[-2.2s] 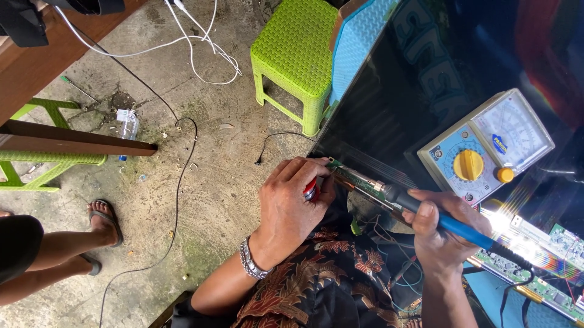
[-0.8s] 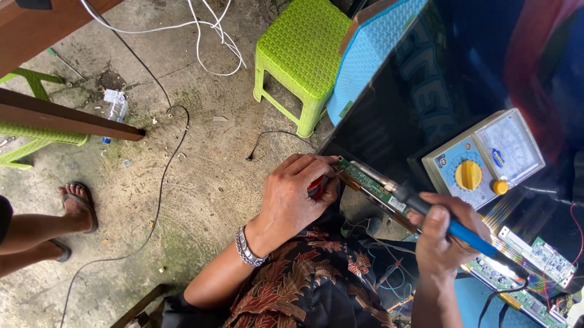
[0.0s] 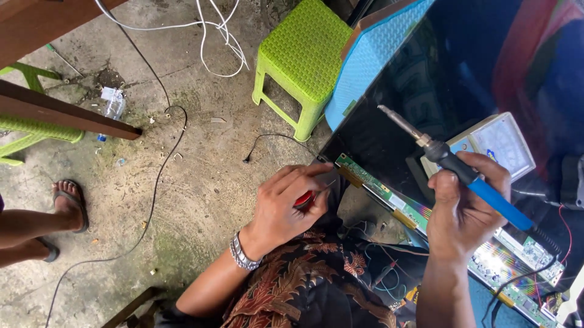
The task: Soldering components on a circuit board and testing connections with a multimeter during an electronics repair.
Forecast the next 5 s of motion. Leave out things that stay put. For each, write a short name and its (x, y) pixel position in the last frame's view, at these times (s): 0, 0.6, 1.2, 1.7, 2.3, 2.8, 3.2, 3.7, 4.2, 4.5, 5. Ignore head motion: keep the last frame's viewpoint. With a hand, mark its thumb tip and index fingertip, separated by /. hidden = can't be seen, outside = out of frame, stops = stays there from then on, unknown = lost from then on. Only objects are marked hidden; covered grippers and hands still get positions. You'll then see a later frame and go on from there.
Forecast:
blue-handled soldering iron: (465, 174) (437, 193) (430, 191) (430, 191) (430, 192) (434, 193) (431, 191) stops
small red spool of solder wire: (304, 200) (324, 185) (326, 184) stops
left hand: (324, 188)/(322, 191) (335, 173)/(341, 169) stops
right hand: (448, 174)/(462, 160) (427, 190)/(424, 178) (419, 188)/(417, 179) (418, 188)/(417, 179) (418, 189)/(417, 180) (423, 188)/(420, 179) (419, 188)/(417, 179) (416, 185)/(415, 178) stops

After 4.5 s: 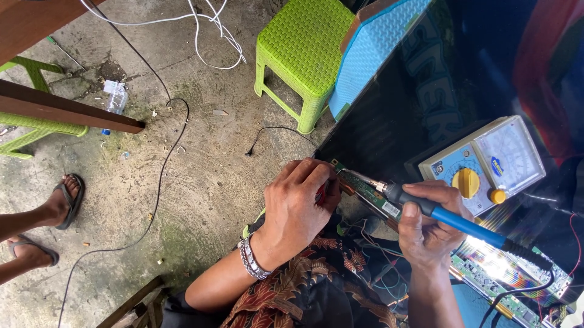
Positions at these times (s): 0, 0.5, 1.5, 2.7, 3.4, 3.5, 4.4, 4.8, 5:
small red spool of solder wire: (321, 194) (320, 195) (322, 194) (320, 194) (322, 194) (322, 194) (314, 196) (304, 195) (302, 191)

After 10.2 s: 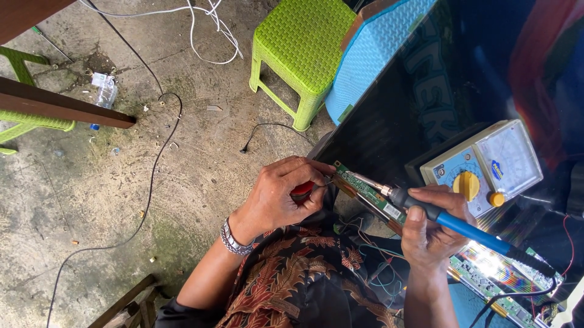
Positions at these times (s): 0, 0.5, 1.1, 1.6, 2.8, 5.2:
blue-handled soldering iron: (427, 211) (445, 218) (473, 273) (430, 288) (472, 291) outside
small red spool of solder wire: (302, 191) (302, 191) (311, 176) (307, 174) (294, 173) hidden
left hand: (326, 184)/(323, 189) (328, 187)/(325, 188) (335, 180)/(346, 161) (330, 177)/(340, 164) (324, 174)/(326, 159) unknown
right hand: (414, 206)/(414, 194) (432, 216)/(435, 199) (461, 272)/(478, 253) (417, 280)/(433, 266) (460, 284)/(478, 272) outside

